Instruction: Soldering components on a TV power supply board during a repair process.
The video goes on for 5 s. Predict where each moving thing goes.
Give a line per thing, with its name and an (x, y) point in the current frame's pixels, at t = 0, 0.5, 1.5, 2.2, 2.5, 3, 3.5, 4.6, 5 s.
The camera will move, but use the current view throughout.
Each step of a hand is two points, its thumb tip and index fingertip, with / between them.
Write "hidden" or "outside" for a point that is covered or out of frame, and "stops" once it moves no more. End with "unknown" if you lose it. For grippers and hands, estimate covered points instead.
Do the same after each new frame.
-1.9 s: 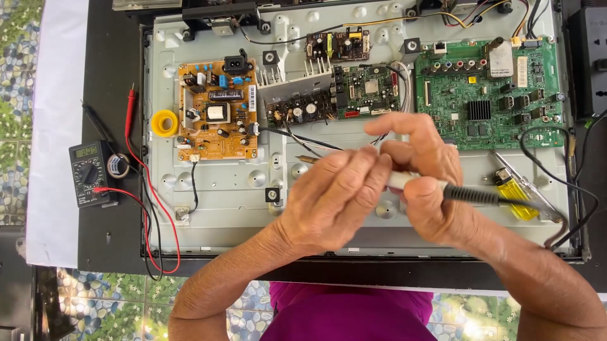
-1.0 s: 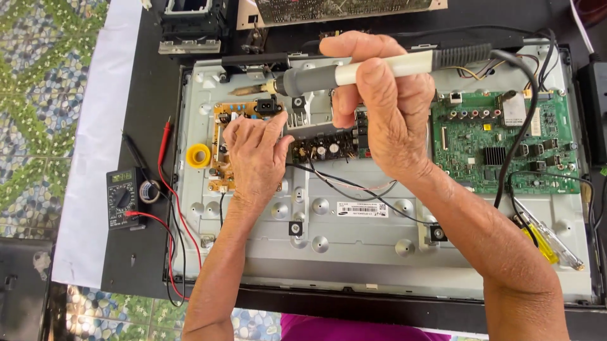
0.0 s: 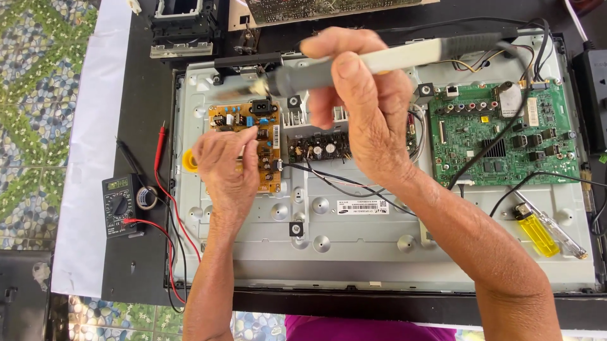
white and grey soldering iron: (358, 64) (294, 95) (306, 9) (318, 1) (341, 55) (336, 73) (309, 100) (308, 110) (304, 117)
yellow solder wire spool: (190, 160) (190, 160) (190, 160) (136, 133) (188, 113) (196, 131) (203, 119) (201, 124) (215, 121)
left hand: (255, 135)/(256, 134) (214, 152)/(218, 139) (142, 179)/(158, 140) (151, 140)/(117, 116) (199, 128)/(169, 95) (206, 144)/(178, 116) (208, 131)/(187, 102) (199, 131)/(190, 107) (216, 127)/(206, 104)
right hand: (346, 61)/(311, 54) (264, 101)/(266, 110) (287, 14)/(263, 31) (309, 14)/(283, 14) (301, 79)/(296, 57) (308, 89)/(304, 69) (281, 112)/(280, 90) (280, 122)/(278, 105) (278, 126)/(281, 113)

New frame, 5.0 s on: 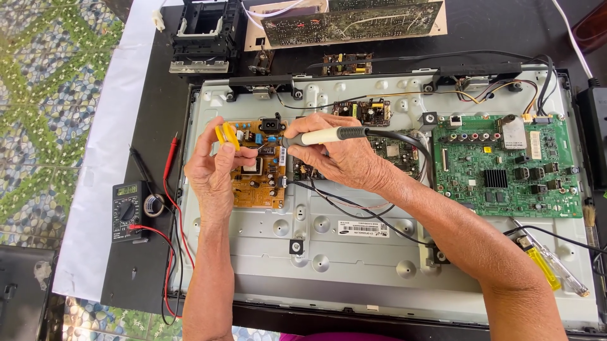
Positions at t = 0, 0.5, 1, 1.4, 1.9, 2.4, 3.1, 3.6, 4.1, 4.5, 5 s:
white and grey soldering iron: (311, 138) (308, 141) (304, 145) (304, 147) (306, 143) (306, 145) (304, 151) stops
right hand: (287, 145)/(290, 133) (287, 150)/(295, 141) (285, 150)/(293, 143) (285, 151)/(288, 144) (286, 149)/(297, 145) (288, 150)/(290, 142) (285, 153)/(293, 145) (286, 151)/(291, 144) stops

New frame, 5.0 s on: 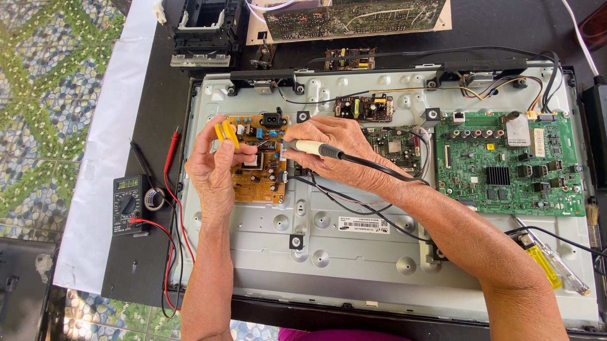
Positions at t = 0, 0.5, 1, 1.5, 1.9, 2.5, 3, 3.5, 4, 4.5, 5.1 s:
white and grey soldering iron: (303, 146) (302, 145) (305, 143) (303, 144) (300, 148) (305, 143) (307, 147) (309, 145) (307, 145) (316, 99) (317, 99)
right hand: (287, 149)/(288, 139) (286, 148)/(287, 138) (284, 148)/(288, 135) (285, 152)/(284, 135) (283, 153)/(281, 140) (285, 148)/(288, 135) (289, 146)/(290, 138) (288, 144)/(291, 136) (282, 152)/(286, 138) (292, 112)/(297, 105) (294, 111)/(298, 107)

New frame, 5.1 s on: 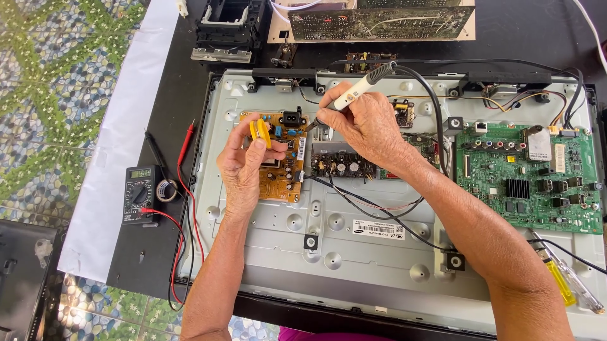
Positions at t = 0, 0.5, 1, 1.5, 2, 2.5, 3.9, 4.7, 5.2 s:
white and grey soldering iron: (345, 99) (345, 101) (344, 101) (345, 100) (344, 101) (361, 97) (327, 129) (329, 128) (326, 132)
left hand: (260, 139)/(256, 115) (261, 138)/(257, 115) (261, 138)/(257, 115) (259, 138)/(256, 115) (260, 139)/(257, 115) (246, 138)/(248, 117) stops
right hand: (322, 111)/(325, 107) (320, 111)/(322, 108) (321, 111)/(322, 108) (321, 113)/(321, 108) (320, 112)/(322, 108) (327, 104)/(328, 102) (308, 143)/(308, 135) (308, 141)/(308, 133) (306, 146)/(306, 139)

